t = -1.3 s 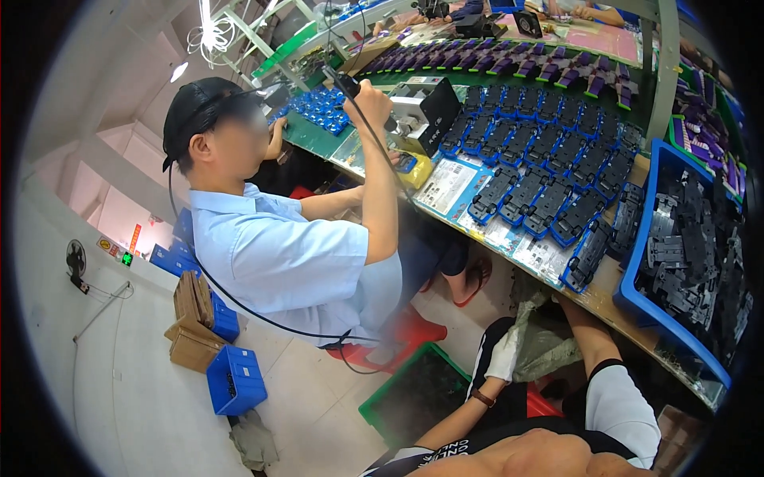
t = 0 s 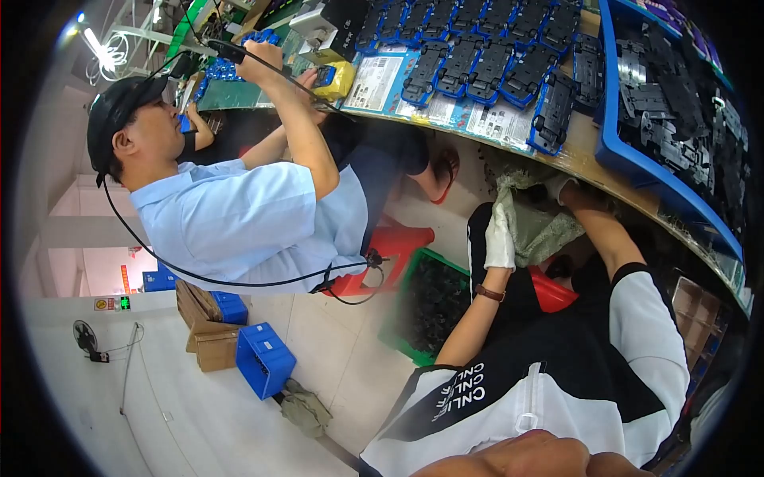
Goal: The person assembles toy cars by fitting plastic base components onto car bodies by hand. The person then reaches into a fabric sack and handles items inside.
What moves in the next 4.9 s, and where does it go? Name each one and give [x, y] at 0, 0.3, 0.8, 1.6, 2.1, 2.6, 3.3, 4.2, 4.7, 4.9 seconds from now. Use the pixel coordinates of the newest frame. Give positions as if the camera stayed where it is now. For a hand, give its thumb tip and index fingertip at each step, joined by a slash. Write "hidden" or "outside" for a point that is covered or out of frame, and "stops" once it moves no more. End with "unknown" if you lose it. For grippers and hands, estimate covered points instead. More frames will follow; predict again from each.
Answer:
green woven fabric sack: [537, 227] [539, 222] [542, 224] [528, 232] [538, 216] [538, 216] [570, 203] [535, 211] [529, 219] [531, 229]
left hand: [495, 206]/[500, 201] [496, 208]/[503, 203] [495, 209]/[503, 203] [492, 207]/[500, 199] [523, 191]/[494, 173] [573, 200]/[570, 198] [538, 184]/[511, 173] [530, 235]/[523, 224] [526, 250]/[522, 230] [507, 228]/[504, 216]
right hand: [562, 186]/[555, 174] [547, 166]/[541, 153] [557, 168]/[553, 154] [550, 212]/[539, 209] [563, 254]/[560, 252] [575, 287]/[572, 285] unknown

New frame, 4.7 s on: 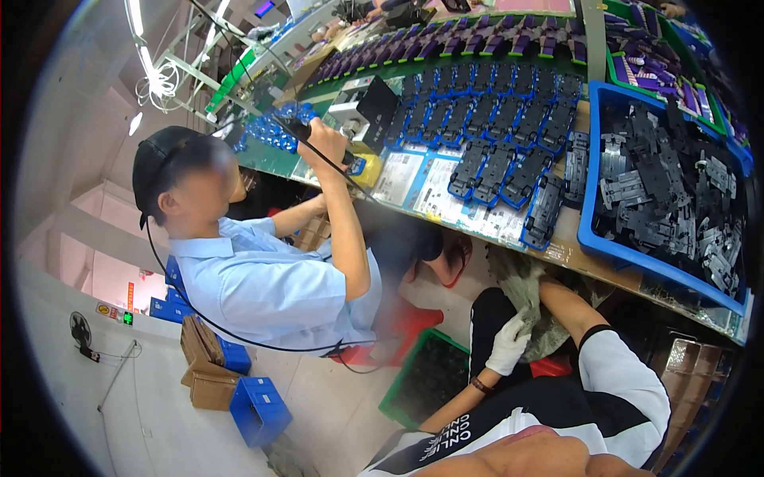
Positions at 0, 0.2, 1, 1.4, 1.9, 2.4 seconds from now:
left hand: [523, 331]/[521, 313] [507, 312]/[506, 302] [479, 270]/[475, 253] [492, 293]/[492, 281] [480, 279]/[481, 265] [499, 277]/[503, 265]
right hand: [498, 248]/[495, 236] [514, 241]/[512, 230] [520, 263]/[519, 255] [510, 265]/[510, 258] [527, 283]/[528, 276] [526, 290]/[520, 280]

